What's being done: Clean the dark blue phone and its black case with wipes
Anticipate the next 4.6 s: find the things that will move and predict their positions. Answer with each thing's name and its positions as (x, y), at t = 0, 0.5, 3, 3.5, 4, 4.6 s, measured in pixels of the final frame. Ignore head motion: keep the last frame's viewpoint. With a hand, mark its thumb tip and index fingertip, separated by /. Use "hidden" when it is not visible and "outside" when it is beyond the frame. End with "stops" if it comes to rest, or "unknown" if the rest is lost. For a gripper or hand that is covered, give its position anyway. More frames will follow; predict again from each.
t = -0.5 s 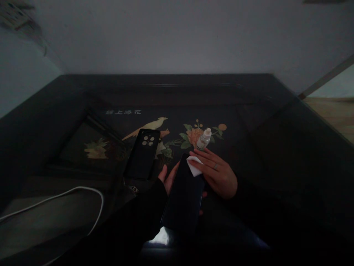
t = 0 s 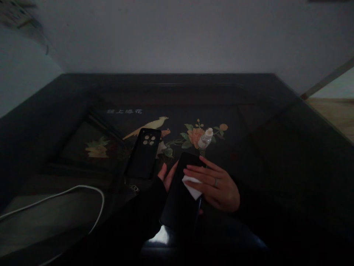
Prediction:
dark blue phone: (182, 190) (181, 187) hidden hidden (187, 185) (187, 184)
white wipe: (192, 186) (191, 200) (188, 181) (183, 207) (178, 236) (182, 191)
right hand: (204, 186)/(188, 180) (202, 196)/(186, 192) (195, 190)/(180, 184) (191, 207)/(176, 205) (188, 227)/(177, 228) (189, 197)/(175, 192)

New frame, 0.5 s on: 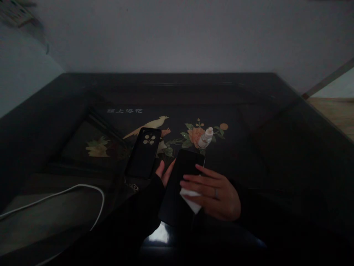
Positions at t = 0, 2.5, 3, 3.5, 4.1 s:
white wipe: (191, 199) (188, 181) (183, 207) (178, 235) (182, 191)
right hand: (202, 196)/(186, 192) (195, 190)/(180, 183) (191, 207)/(177, 205) (188, 227)/(177, 228) (189, 197)/(175, 192)

